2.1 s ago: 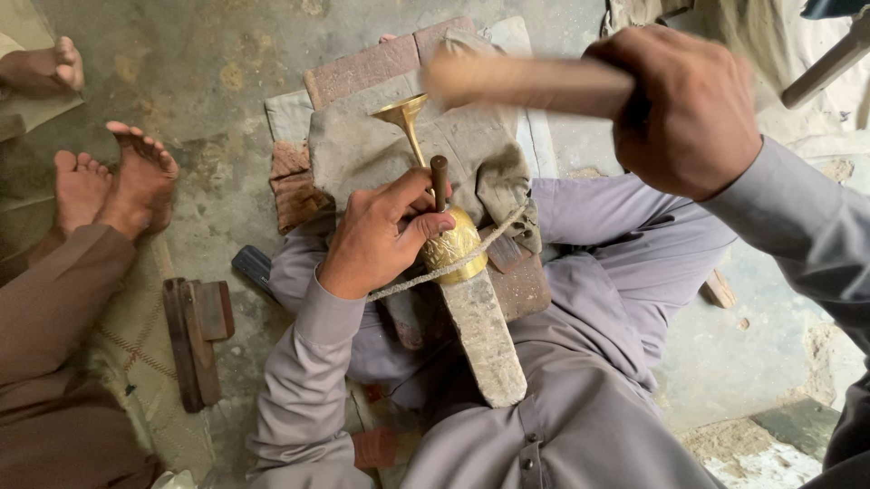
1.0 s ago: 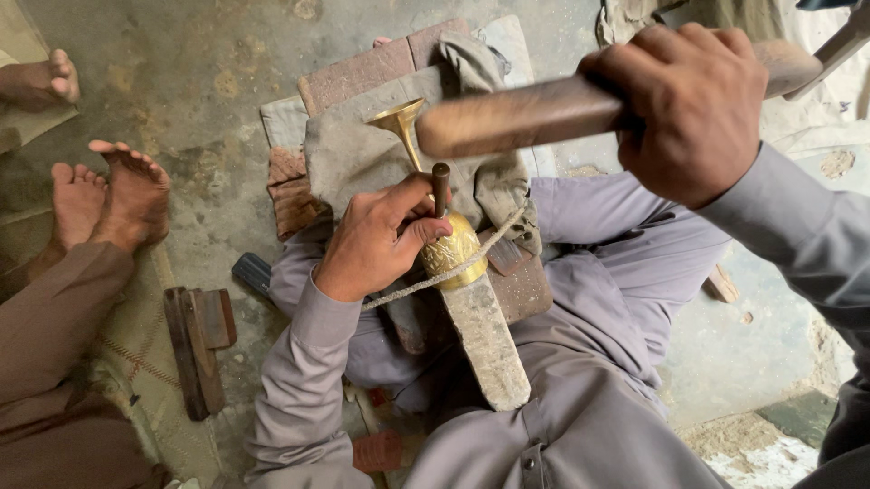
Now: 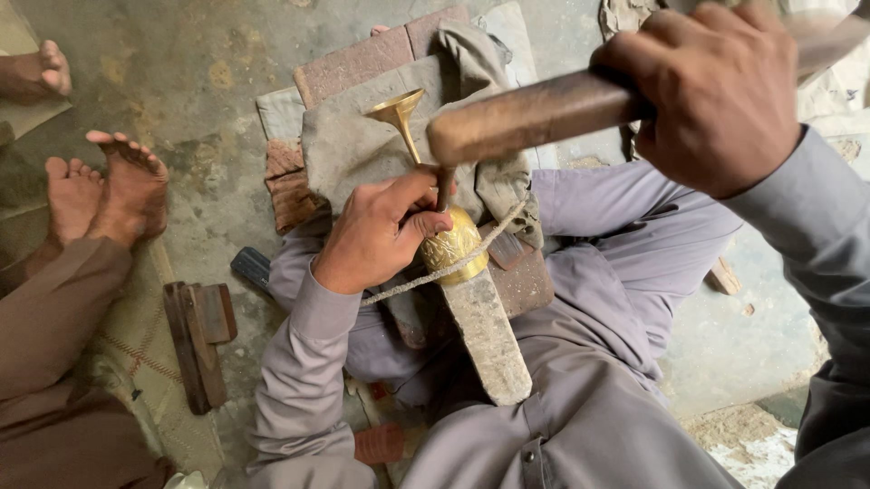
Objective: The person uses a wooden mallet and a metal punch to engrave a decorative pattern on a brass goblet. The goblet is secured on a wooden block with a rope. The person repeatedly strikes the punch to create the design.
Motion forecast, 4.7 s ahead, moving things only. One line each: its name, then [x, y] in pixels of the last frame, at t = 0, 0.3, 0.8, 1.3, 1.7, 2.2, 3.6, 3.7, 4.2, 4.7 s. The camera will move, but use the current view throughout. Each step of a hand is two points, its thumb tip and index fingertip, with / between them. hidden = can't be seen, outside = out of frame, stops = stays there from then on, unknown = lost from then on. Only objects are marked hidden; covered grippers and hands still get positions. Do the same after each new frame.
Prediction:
wooden mallet stick: [636, 92] [626, 94] [634, 99] [624, 51] [605, 87] [605, 46] [602, 113] [622, 104] [604, 80] [609, 55]
metal engraving punch: [443, 192] [443, 183] [436, 164] [446, 160] [449, 166] [445, 165] [453, 172] [449, 174] [439, 176] [440, 180]
left hand: [458, 219]/[435, 192] [455, 216]/[437, 182] [449, 195]/[439, 171] [454, 196]/[440, 172] [458, 202]/[448, 176] [459, 199]/[441, 176] [459, 207]/[454, 181] [458, 206]/[450, 182] [453, 207]/[442, 187] [456, 214]/[444, 190]
right hand: [635, 85]/[616, 63] [644, 98]/[624, 70] [665, 109]/[634, 70] [598, 105]/[616, 35] [630, 89]/[594, 65] [608, 95]/[594, 27] [631, 120]/[602, 96] [630, 97]/[605, 76] [628, 84]/[589, 53] [617, 78]/[593, 61]

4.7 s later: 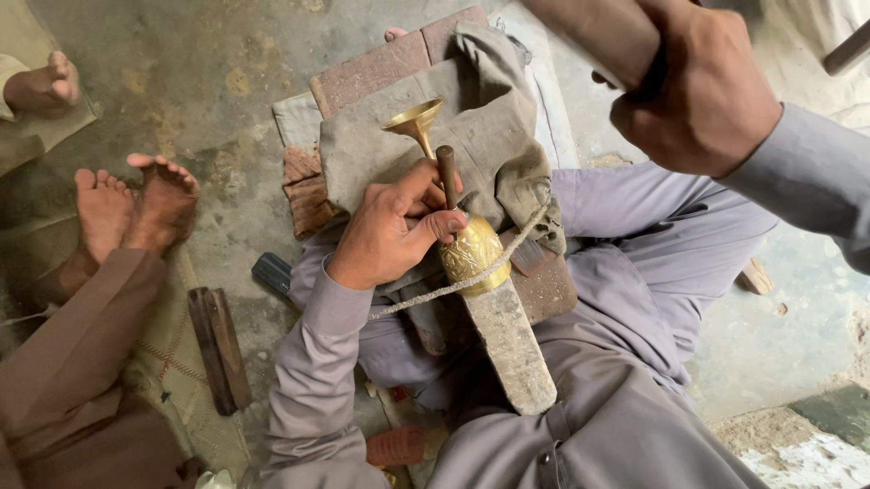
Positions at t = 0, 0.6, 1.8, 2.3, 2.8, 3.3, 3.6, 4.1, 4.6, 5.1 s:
wooden mallet stick: [625, 43] [613, 68] [637, 107] [630, 102] [634, 100] [628, 130] [706, 149] [645, 303] [642, 312] [642, 312]
metal engraving punch: [449, 182] [451, 186] [448, 193] [449, 194] [448, 194] [437, 201] [363, 289] [369, 416] [378, 422] [368, 438]
left hand: [466, 217]/[453, 192] [469, 219]/[456, 194] [464, 223]/[455, 197] [465, 230]/[454, 200] [465, 227]/[455, 199] [455, 230]/[445, 206] [403, 293]/[376, 283] [396, 409]/[367, 401] [408, 414]/[378, 406] [394, 425]/[363, 420]
right hand: [634, 69]/[607, 51] [639, 86]/[621, 65] [673, 111]/[641, 75] [649, 95]/[615, 70] [649, 90]/[629, 79] [652, 118]/[648, 107] [720, 187]/[719, 152] [651, 379]/[649, 348] [619, 417]/[600, 383] [658, 366]/[672, 367]

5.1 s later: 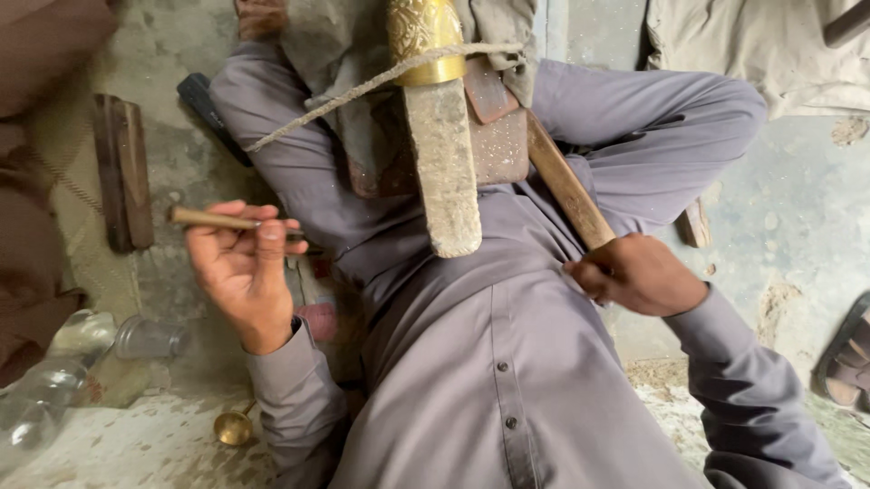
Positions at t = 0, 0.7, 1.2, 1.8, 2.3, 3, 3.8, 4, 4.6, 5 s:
wooden mallet stick: [574, 197] [569, 193] [563, 154] outside outside outside outside outside outside outside
metal engraving punch: [234, 223] [266, 177] outside outside outside outside outside outside outside outside
left hand: [270, 219]/[236, 205] [308, 182]/[275, 161] [321, 5]/outside outside outside outside outside outside outside outside
right hand: [573, 269]/[585, 281] [569, 180]/[581, 149] [555, 199]/[579, 150] [606, 46]/[638, 3] outside outside outside outside outside outside

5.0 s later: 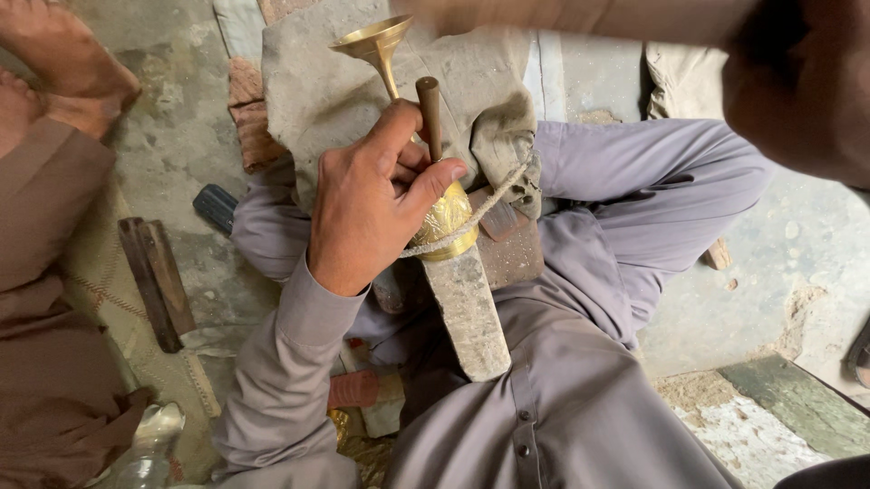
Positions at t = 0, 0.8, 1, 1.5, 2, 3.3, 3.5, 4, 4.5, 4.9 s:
wooden mallet stick: [666, 16] [693, 40] [661, 46] [636, 146] [688, 73] [574, 111] [550, 133] [622, 146] [640, 131] [649, 93]
metal engraving punch: [432, 124] [440, 127] [416, 134] [322, 166] [422, 137] hidden hidden [263, 239] [285, 239] [340, 205]
left hand: [466, 162]/[418, 147] [469, 164]/[426, 146] [446, 159]/[412, 149] [370, 177]/[342, 164] [452, 171]/[416, 147] [419, 210]/[395, 210] [416, 216]/[390, 218] [305, 224]/[270, 222] [330, 231]/[293, 221] [387, 212]/[348, 189]
right hand: [739, 44]/[731, 6] [730, 65]/[723, 11] [710, 81]/[708, 18] [642, 136]/[638, 121] [681, 112]/[707, 62] [674, 99]/[613, 3] [639, 103]/[593, 19] [570, 149]/[543, 121] [614, 122]/[596, 93] [704, 89]/[658, 41]

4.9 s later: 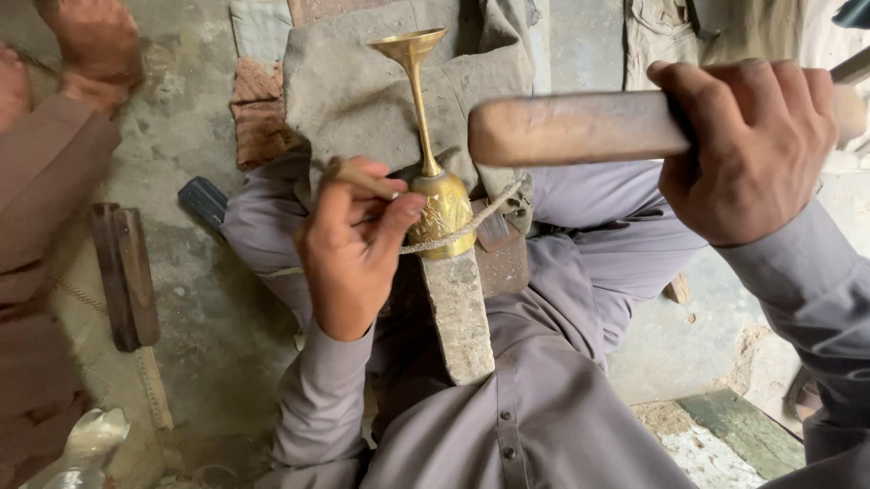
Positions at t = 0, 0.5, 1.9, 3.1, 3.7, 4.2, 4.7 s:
wooden mallet stick: [659, 125] [682, 111] [583, 50] [707, 52] [618, 60] [583, 92] [587, 61]
metal engraving punch: [370, 183] [428, 174] [420, 175] [452, 147] [433, 166] [415, 181] [419, 181]
left hand: [415, 197]/[380, 169] [465, 185]/[438, 182] [458, 185]/[428, 189] [479, 180]/[445, 155] [469, 189]/[437, 180] [456, 191]/[423, 205] [459, 194]/[428, 199]
right hand: [704, 128]/[676, 80] [736, 139]/[726, 83] [678, 89]/[644, 25] [723, 76]/[725, 21] [702, 72]/[687, 30] [691, 88]/[641, 43] [703, 75]/[665, 37]

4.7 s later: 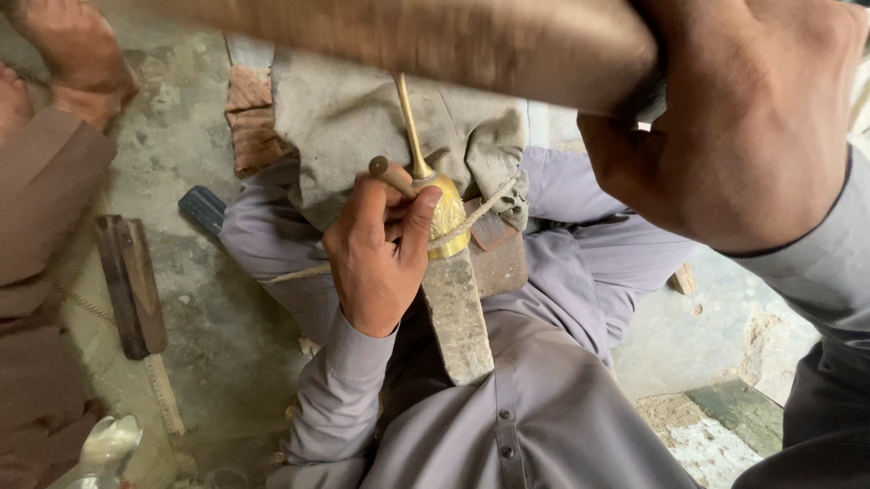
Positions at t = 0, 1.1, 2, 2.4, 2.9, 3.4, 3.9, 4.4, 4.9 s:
wooden mallet stick: [544, 48] [536, 102] [551, 105] [537, 89] [602, 134] [667, 98] [686, 41] [588, 41] [591, 55]
metal engraving punch: [397, 181] hidden hidden [403, 199] [410, 170] [419, 137] [428, 141] [427, 149] [429, 161]
left hand: [437, 190]/[408, 197] [430, 195]/[406, 190] [443, 201]/[417, 220] [439, 205]/[412, 216] [405, 187]/[363, 167] [451, 170]/[428, 143] [460, 175]/[418, 160] [457, 180]/[417, 167] [457, 185]/[422, 180]
right hand: [659, 52]/[614, 17] [658, 86]/[601, 44] [626, 85]/[584, 38] [625, 104]/[590, 39] [657, 116]/[662, 53] [634, 167]/[660, 148] [626, 116]/[674, 43] [626, 36]/[595, 6] [633, 51]/[603, 3]

